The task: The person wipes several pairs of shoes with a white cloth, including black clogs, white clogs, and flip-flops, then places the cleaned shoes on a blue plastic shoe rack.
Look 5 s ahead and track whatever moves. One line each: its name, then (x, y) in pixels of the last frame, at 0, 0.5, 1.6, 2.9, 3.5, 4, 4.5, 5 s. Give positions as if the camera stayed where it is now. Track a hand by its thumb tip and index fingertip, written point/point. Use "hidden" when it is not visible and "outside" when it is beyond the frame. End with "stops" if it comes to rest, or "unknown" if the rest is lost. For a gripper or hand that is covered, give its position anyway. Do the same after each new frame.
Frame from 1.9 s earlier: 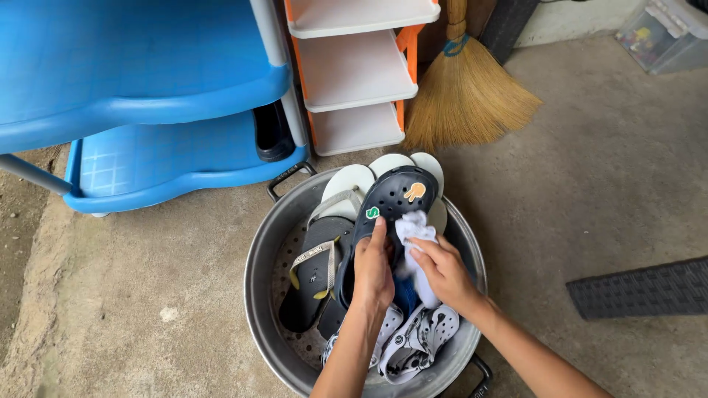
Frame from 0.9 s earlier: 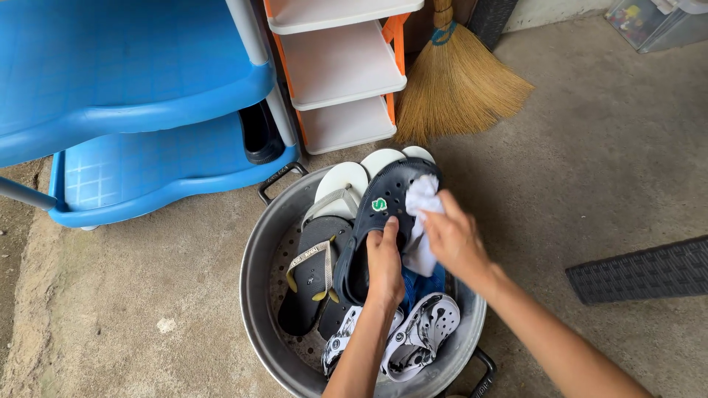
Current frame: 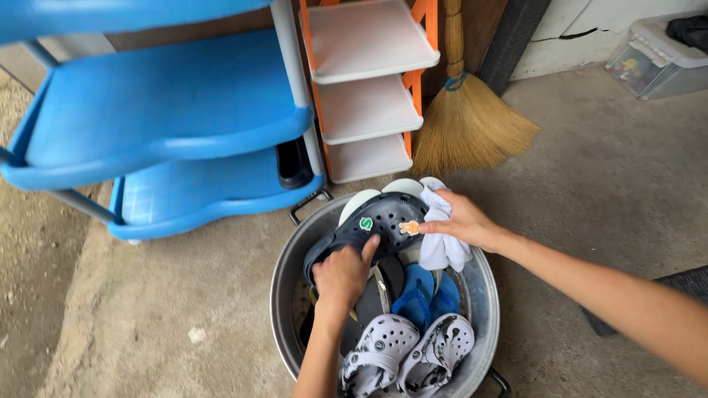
dark navy clog with charms: (371, 229) (343, 249) (336, 265) (386, 228) (382, 236) (376, 246) (385, 238) (366, 230)
white cloth: (442, 232) (407, 249) (404, 265) (453, 147) (402, 184) (384, 192) (398, 178) (384, 186)
left hand: (377, 242)/(355, 262) (408, 245)/(376, 204) (384, 264)/(361, 221) (405, 226)/(380, 204) (399, 231)/(378, 208) (387, 240)/(368, 219) (393, 241)/(374, 212) (380, 259)/(353, 207)
right hand: (417, 230)/(417, 198) (403, 239)/(401, 206) (410, 270)/(395, 259) (474, 97)/(460, 99) (397, 165)/(394, 175) (368, 185)/(372, 181) (383, 178)/(384, 161) (376, 181)/(385, 165)

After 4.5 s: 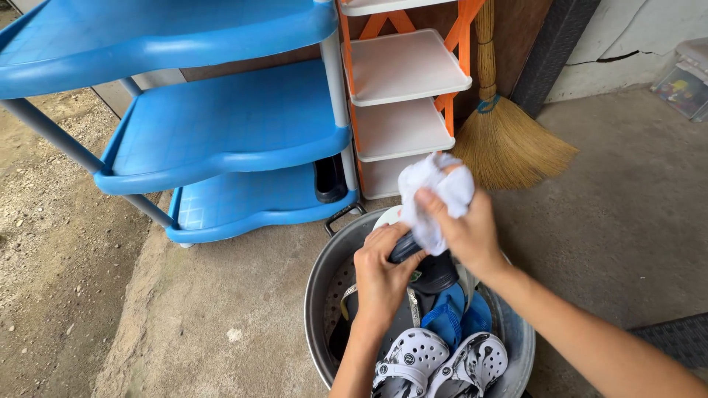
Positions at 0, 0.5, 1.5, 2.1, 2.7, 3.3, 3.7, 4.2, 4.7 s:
dark navy clog with charms: (421, 252) (403, 244) (372, 262) (377, 264) (361, 255) (369, 254) (378, 253) (370, 239) (379, 239)
white cloth: (434, 197) (419, 204) (402, 230) (405, 235) (378, 223) (373, 224) (364, 220) (380, 266) (362, 269)
left hand: (429, 255)/(411, 227) (417, 272)/(391, 223) (364, 278)/(351, 241) (369, 273)/(352, 241) (337, 240)/(334, 227) (358, 246)/(334, 218) (362, 244)/(336, 209) (354, 232)/(341, 207) (334, 227)/(325, 214)
right hand: (421, 196)/(420, 181) (412, 200)/(420, 186) (392, 226)/(399, 210) (397, 225)/(405, 212) (371, 218)/(381, 201) (371, 236)/(372, 219) (365, 234)/(356, 208) (399, 265)/(382, 265) (381, 282)/(368, 275)

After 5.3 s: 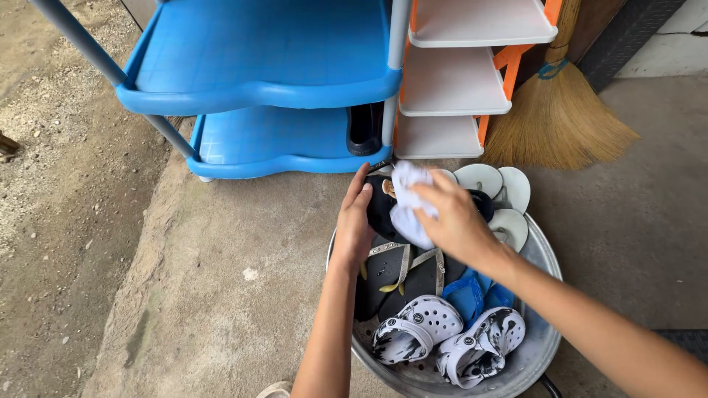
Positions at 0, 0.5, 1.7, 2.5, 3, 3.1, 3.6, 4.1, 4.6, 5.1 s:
dark navy clog with charms: (420, 208) (419, 209) (445, 173) (429, 212) (427, 215) (435, 220) (432, 231) (382, 253) (382, 264) (389, 245)
white cloth: (412, 203) (409, 201) (464, 222) (474, 195) (496, 234) (496, 232) (536, 175) (406, 240) (397, 214) (400, 225)
left hand: (368, 190)/(369, 169) (368, 190)/(369, 170) (428, 171)/(404, 155) (387, 204)/(391, 193) (391, 208)/(340, 196) (419, 221)/(417, 188) (453, 220)/(433, 213) (385, 219)/(385, 221) (387, 222)/(386, 226) (384, 206)/(392, 204)
right hand: (417, 209)/(410, 189) (426, 215)/(414, 200) (477, 245)/(466, 233) (474, 208)/(476, 191) (498, 244)/(499, 225) (495, 234)/(501, 214) (533, 177)/(536, 143) (414, 258)/(400, 244) (401, 229)/(393, 213) (401, 242)/(397, 225)

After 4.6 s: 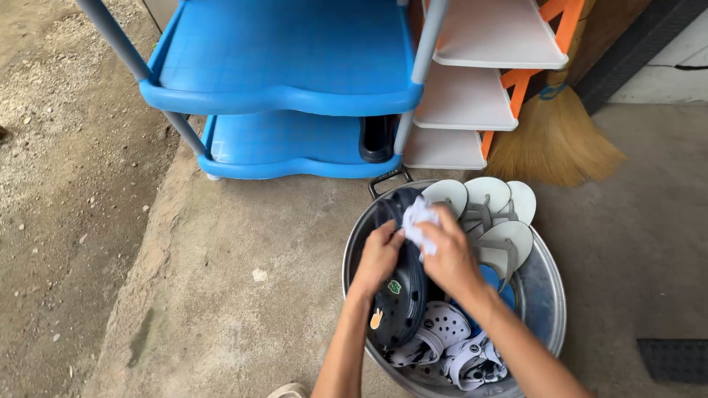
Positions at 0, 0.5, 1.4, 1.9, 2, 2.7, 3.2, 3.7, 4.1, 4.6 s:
dark navy clog with charms: (398, 271) (407, 253) (424, 281) (435, 261) (435, 272) (455, 289) (471, 293) (481, 293) (484, 281) (510, 208)
white cloth: (420, 224) (421, 235) (449, 218) (455, 221) (459, 210) (482, 245) (498, 248) (518, 245) (512, 244) (600, 208)
left hand: (405, 231)/(402, 235) (404, 215)/(410, 213) (433, 238)/(433, 229) (434, 230)/(444, 218) (441, 233)/(446, 229) (482, 265)/(476, 241) (499, 274)/(493, 248) (511, 280)/(509, 258) (507, 277)/(517, 242) (559, 206)/(552, 194)
right hand: (423, 239)/(417, 223) (422, 252)/(419, 235) (444, 225)/(453, 207) (447, 232)/(458, 216) (454, 220)/(465, 201) (479, 245)/(480, 220) (495, 254)/(502, 232) (514, 241)/(523, 219) (513, 242)/(524, 228) (583, 208)/(605, 189)

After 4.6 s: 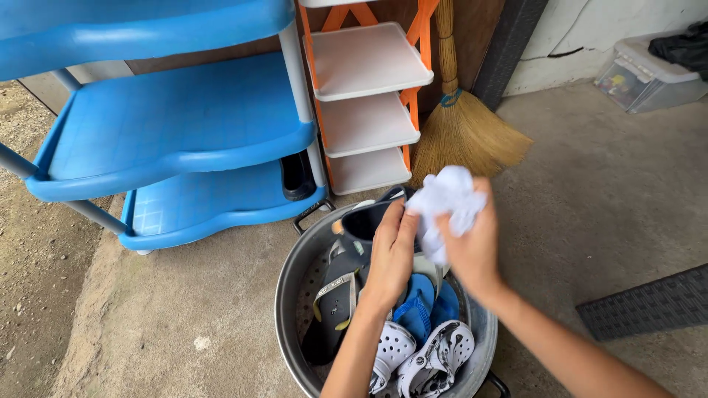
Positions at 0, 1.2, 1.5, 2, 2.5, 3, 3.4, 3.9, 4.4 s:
dark navy clog with charms: (376, 223) (391, 228) (382, 240) (382, 253) (385, 247) (387, 245) (396, 243) (404, 248) (412, 255)
white cloth: (445, 207) (409, 245) (379, 269) (407, 223) (383, 272) (388, 279) (402, 250) (400, 266) (405, 273)
left hand: (411, 212)/(411, 202) (343, 226)/(356, 244) (337, 265)/(369, 266) (339, 268)/(362, 266) (334, 266)/(359, 268) (339, 267)/(360, 261) (350, 269)/(362, 260) (353, 268)/(366, 261) (362, 267)/(374, 259)
right hand: (431, 210)/(445, 189) (404, 241)/(412, 226) (383, 270)/(388, 244) (408, 221)/(413, 200) (390, 271)/(390, 254) (397, 283)/(392, 264) (407, 255)/(407, 235) (409, 277)/(402, 258) (414, 281)/(402, 263)

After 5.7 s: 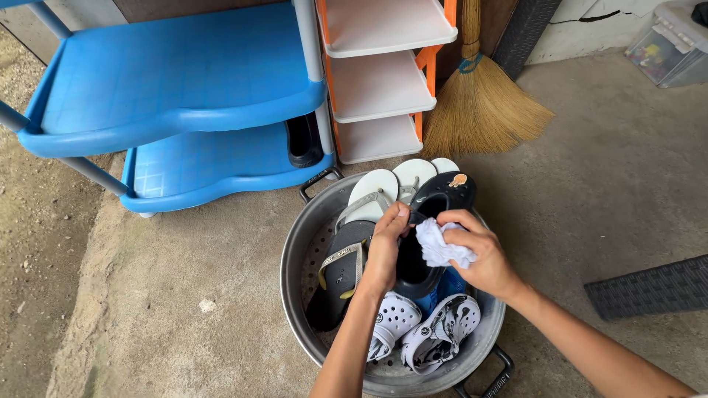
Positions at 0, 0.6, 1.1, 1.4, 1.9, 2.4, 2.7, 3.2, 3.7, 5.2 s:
dark navy clog with charms: (429, 230) (425, 229) (423, 230) (428, 236) (455, 251) (458, 228) (448, 235) (430, 230) (442, 219) (437, 222)
white cloth: (444, 243) (465, 241) (452, 234) (462, 236) (493, 187) (454, 236) (486, 202) (477, 221) (544, 192) (470, 213)
left hand: (404, 210)/(410, 224) (389, 210)/(395, 224) (409, 220)/(416, 229) (425, 221)/(437, 235) (436, 191)/(484, 207) (410, 179)/(464, 177) (422, 176)/(486, 187) (453, 198)/(449, 179) (461, 240)/(472, 200) (456, 244)/(452, 192)
right hand: (442, 252)/(440, 238) (465, 242)/(459, 218) (447, 243)/(443, 216) (454, 243)/(438, 215) (492, 193)/(490, 164) (462, 247)/(453, 224) (495, 208)/(499, 176) (479, 225)/(483, 201) (547, 185)/(553, 166) (475, 233)/(467, 212)

